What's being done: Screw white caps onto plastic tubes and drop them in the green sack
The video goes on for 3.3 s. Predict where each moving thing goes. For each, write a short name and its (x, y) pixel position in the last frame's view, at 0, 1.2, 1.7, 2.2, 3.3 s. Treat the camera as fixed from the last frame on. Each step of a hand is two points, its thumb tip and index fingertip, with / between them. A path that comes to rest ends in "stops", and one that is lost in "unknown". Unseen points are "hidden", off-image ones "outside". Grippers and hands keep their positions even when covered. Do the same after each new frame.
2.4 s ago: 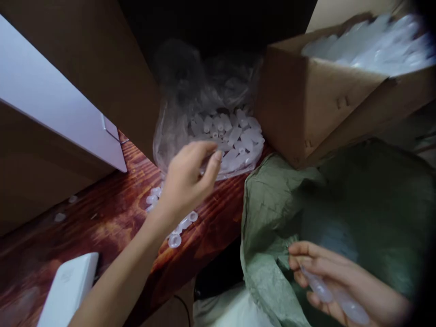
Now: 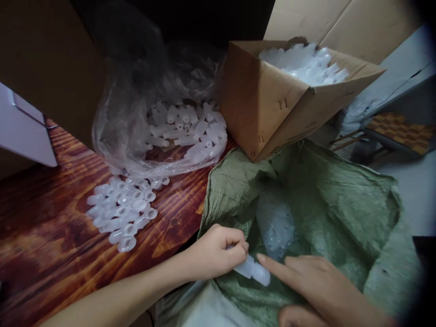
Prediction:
translucent plastic tube: (244, 266) (262, 275) hidden hidden hidden
translucent plastic tube: hidden hidden hidden (199, 133) (248, 254)
white plastic cap: (262, 274) (281, 282) hidden hidden hidden
white plastic cap: hidden hidden hidden (294, 244) (271, 269)
left hand: (247, 251)/(241, 264) (258, 255)/(249, 262) (193, 147)/(190, 146) (207, 149)/(203, 132) (256, 242)/(249, 254)

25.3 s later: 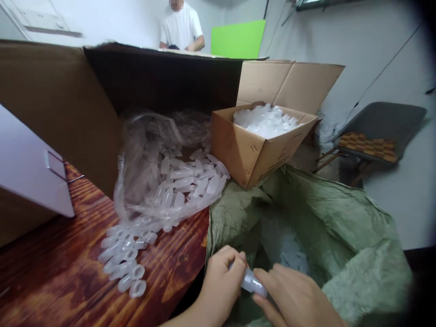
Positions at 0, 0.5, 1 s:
translucent plastic tube: (248, 279) (275, 244) hidden
white plastic cap: (260, 289) (292, 252) hidden
handful of white plastic caps: (306, 288) (309, 282) (294, 277)
left hand: (245, 249)/(243, 272) (219, 214)/(219, 204) (186, 200)/(181, 193)
right hand: (260, 294)/(254, 275) (294, 246)/(276, 247) (282, 253)/(272, 257)

